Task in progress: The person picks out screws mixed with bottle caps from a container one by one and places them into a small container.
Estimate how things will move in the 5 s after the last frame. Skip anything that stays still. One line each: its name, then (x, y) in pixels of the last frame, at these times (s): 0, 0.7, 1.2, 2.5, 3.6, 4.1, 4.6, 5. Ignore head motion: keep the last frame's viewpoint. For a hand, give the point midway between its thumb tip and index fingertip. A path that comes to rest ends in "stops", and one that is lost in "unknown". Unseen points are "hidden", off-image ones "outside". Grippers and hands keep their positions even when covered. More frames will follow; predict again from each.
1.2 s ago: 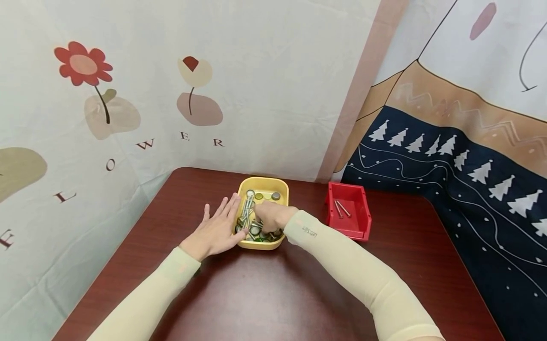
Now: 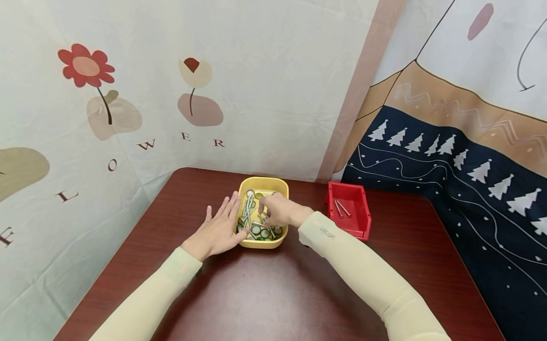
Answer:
silver screw: (265, 214) (271, 213) (275, 213) (299, 211) (318, 205) (326, 201) (335, 200) (342, 202)
right hand: (254, 220) (260, 216) (263, 214) (285, 212) (304, 203) (313, 200) (322, 198) (328, 198)

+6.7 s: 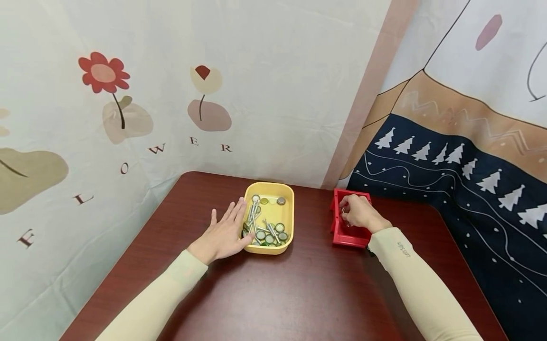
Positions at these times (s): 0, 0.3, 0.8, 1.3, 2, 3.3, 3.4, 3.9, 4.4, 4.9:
right hand: (333, 213) (333, 211) (331, 205) (315, 206) (280, 211) (244, 216) (244, 216) (245, 214) (262, 215) (263, 207)

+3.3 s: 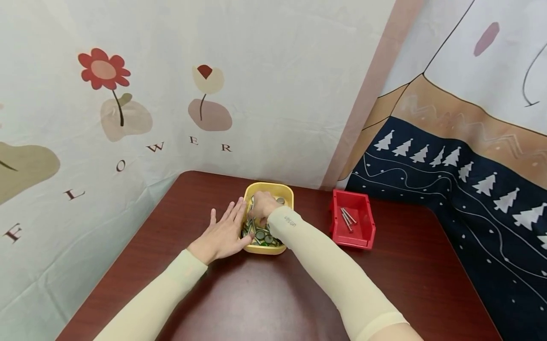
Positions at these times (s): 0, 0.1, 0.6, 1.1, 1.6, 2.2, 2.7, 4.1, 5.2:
silver screw: (252, 206) (252, 205) hidden hidden hidden (274, 204) (279, 204) (299, 208) (327, 207)
right hand: (244, 216) (243, 216) (244, 215) (261, 216) (263, 207) (264, 207) (266, 207) (287, 206) (315, 205)

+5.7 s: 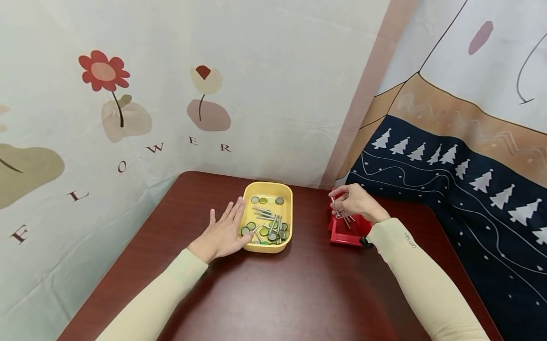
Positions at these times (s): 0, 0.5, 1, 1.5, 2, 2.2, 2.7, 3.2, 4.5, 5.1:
silver screw: (334, 204) (341, 203) (343, 204) (343, 206) (343, 209) (343, 210) stops
right hand: (323, 202) (331, 201) (333, 202) (333, 205) (335, 208) (334, 207) (335, 203) (329, 193) (256, 207) (246, 211)

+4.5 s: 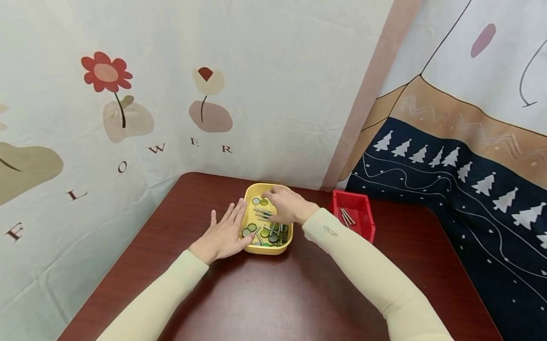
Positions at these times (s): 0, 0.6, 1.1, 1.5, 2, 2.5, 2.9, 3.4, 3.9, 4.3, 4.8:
silver screw: hidden hidden hidden hidden hidden hidden (262, 210) (271, 210) (278, 209) (284, 209) (292, 209)
right hand: (257, 209) (247, 212) (249, 215) (249, 218) (249, 216) (250, 215) (254, 216) (261, 214) (266, 213) (272, 211) (279, 209)

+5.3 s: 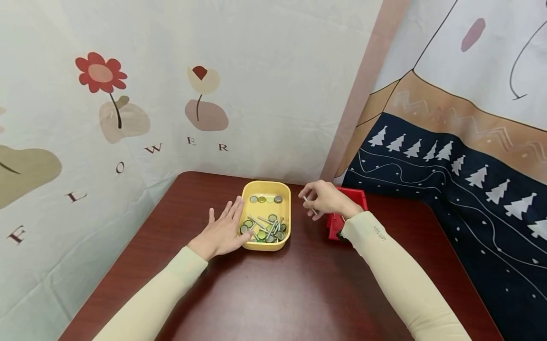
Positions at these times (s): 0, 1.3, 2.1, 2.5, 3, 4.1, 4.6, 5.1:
silver screw: (308, 203) (338, 200) (340, 205) (339, 206) (338, 211) stops
right hand: (294, 203) (326, 200) (332, 202) (330, 203) (331, 201) (306, 194) (275, 208) (262, 224)

